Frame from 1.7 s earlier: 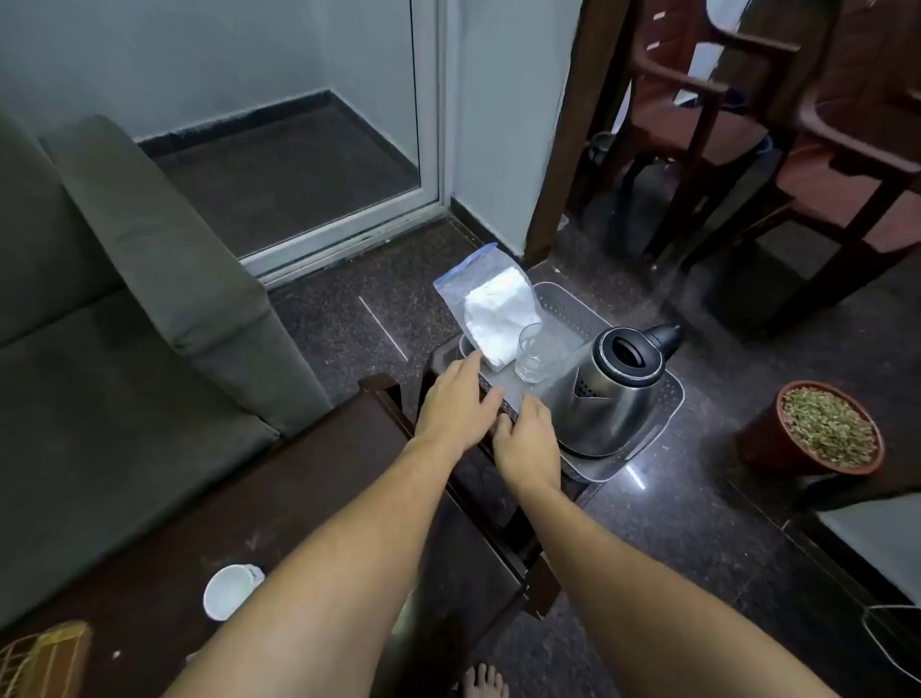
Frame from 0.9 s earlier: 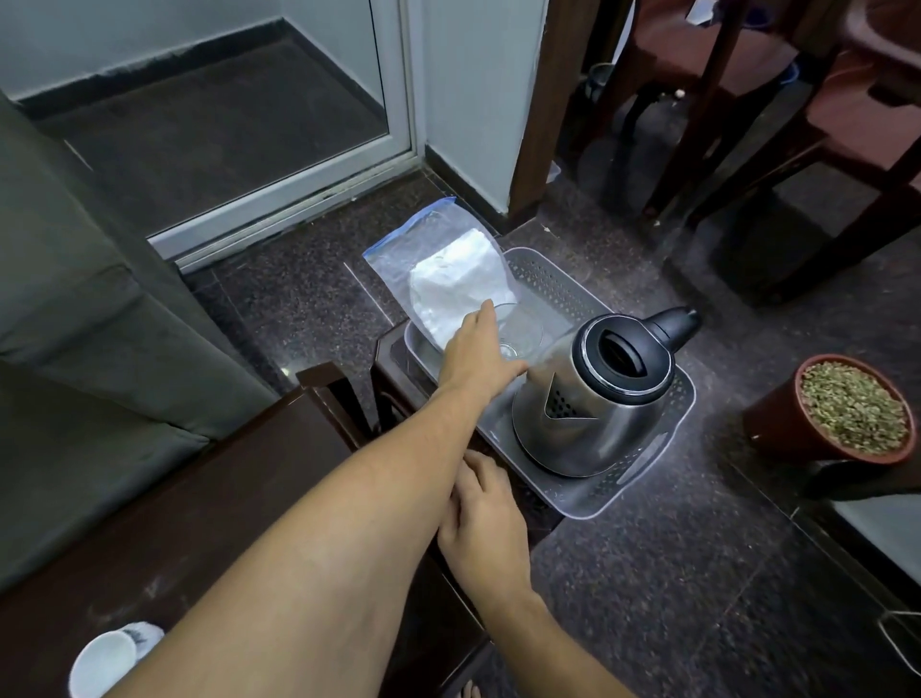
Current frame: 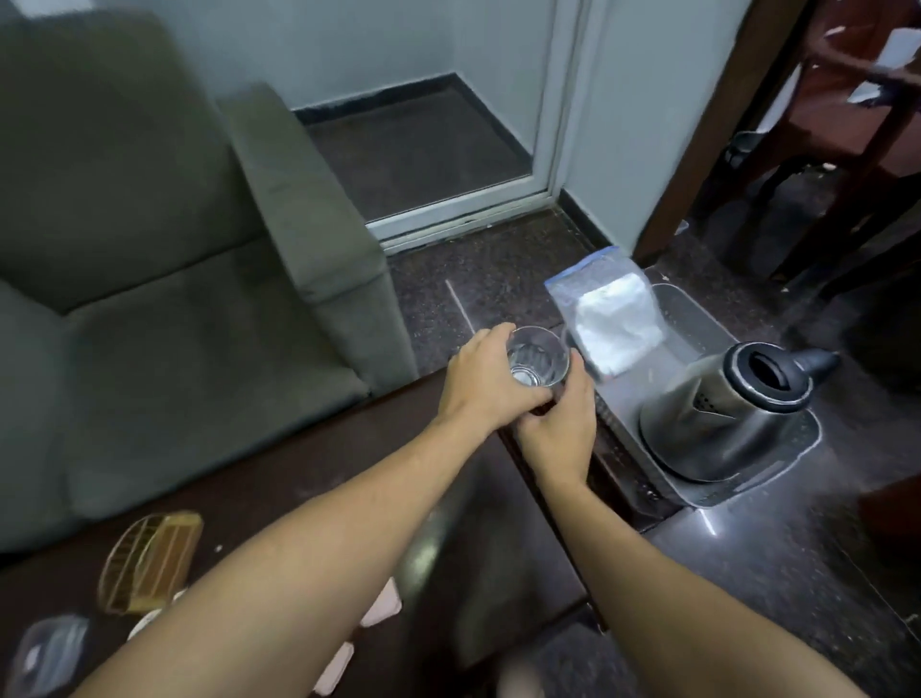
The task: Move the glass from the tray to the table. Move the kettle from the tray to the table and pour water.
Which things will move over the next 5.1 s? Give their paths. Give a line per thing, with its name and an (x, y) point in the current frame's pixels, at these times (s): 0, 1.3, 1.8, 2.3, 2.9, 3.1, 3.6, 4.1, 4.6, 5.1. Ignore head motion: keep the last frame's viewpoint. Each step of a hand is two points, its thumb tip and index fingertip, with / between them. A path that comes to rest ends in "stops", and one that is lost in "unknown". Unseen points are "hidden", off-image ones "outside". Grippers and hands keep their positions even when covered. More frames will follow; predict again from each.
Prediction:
clear drinking glass: (535, 360) (271, 595) (277, 586) (271, 582) stops
steel kettle with black handle: (727, 413) (727, 413) (727, 413) (727, 413) (727, 413) (727, 413) (727, 413) (725, 403) (709, 393) (693, 390)
left hand: (552, 389)/(523, 340) outside/(243, 669) (267, 693)/(262, 653) (261, 692)/(265, 657) (314, 650)/(324, 628) (368, 589)/(378, 564) (623, 482)/(621, 459) (775, 442)/(720, 419) (746, 401)/(686, 380) (688, 340)/(696, 375)
right hand: (518, 408)/(561, 354) (242, 636)/(285, 576) (251, 629)/(284, 569) (255, 642)/(272, 574) (329, 604)/(326, 606) (392, 544)/(390, 547) (708, 409)/(687, 424) (837, 374)/(825, 341) (813, 384)/(799, 365) (748, 389)/(782, 408)

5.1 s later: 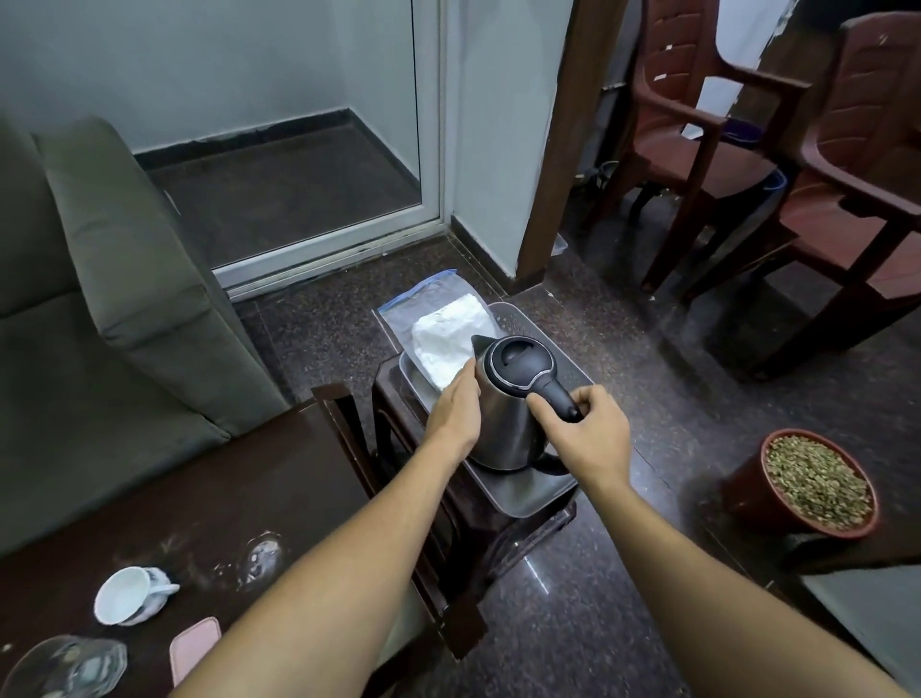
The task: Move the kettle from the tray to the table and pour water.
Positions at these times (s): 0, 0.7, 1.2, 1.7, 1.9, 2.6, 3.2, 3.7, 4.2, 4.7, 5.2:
steel kettle with black handle: (512, 402) (508, 400) (501, 378) (383, 390) (309, 426) (104, 604) (176, 637) (187, 651) (193, 655) stops
left hand: (474, 356)/(492, 388) (481, 439)/(484, 403) (386, 498)/(396, 446) (274, 493)/(262, 426) (166, 557)/(154, 480) outside outside outside outside outside outside
right hand: (532, 398)/(567, 412) (521, 427)/(530, 444) (508, 403)/(515, 419) (351, 455)/(375, 469) (232, 514)/(273, 524) outside outside outside outside outside outside

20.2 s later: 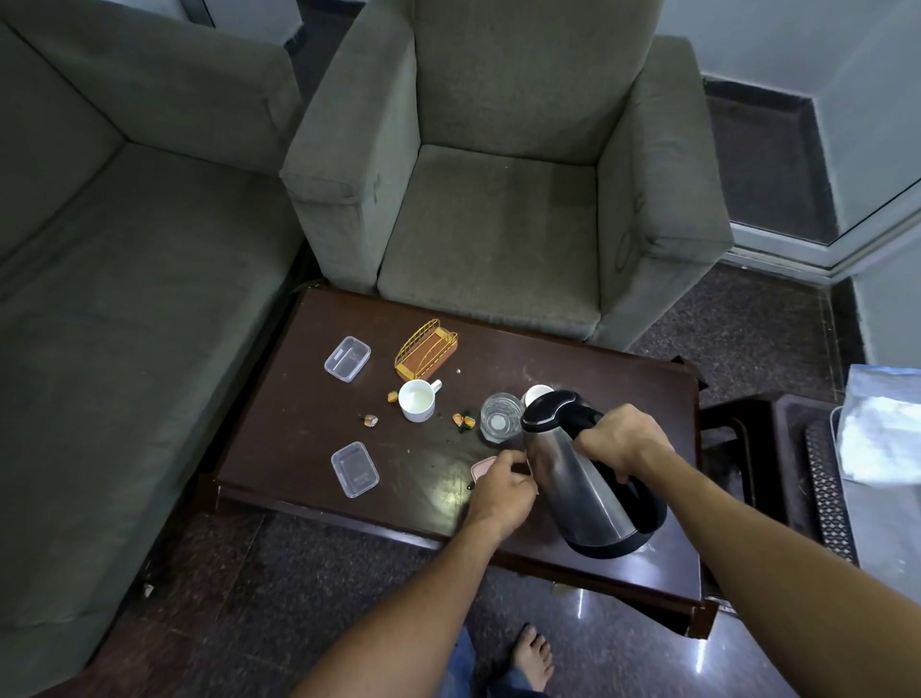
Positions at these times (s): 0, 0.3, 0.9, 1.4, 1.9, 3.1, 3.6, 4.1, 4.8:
steel kettle with black handle: (581, 472) (582, 474) (582, 476) (579, 475) (578, 472) outside outside outside outside
left hand: (530, 483)/(535, 465) (531, 484)/(536, 465) (531, 487)/(535, 467) (531, 486)/(533, 469) (526, 485)/(532, 463) outside outside outside (900, 407)/(868, 389)
right hand: (587, 445)/(596, 457) (588, 445)/(597, 460) (588, 446)/(595, 460) (587, 445)/(594, 460) (592, 455)/(606, 467) outside outside outside outside

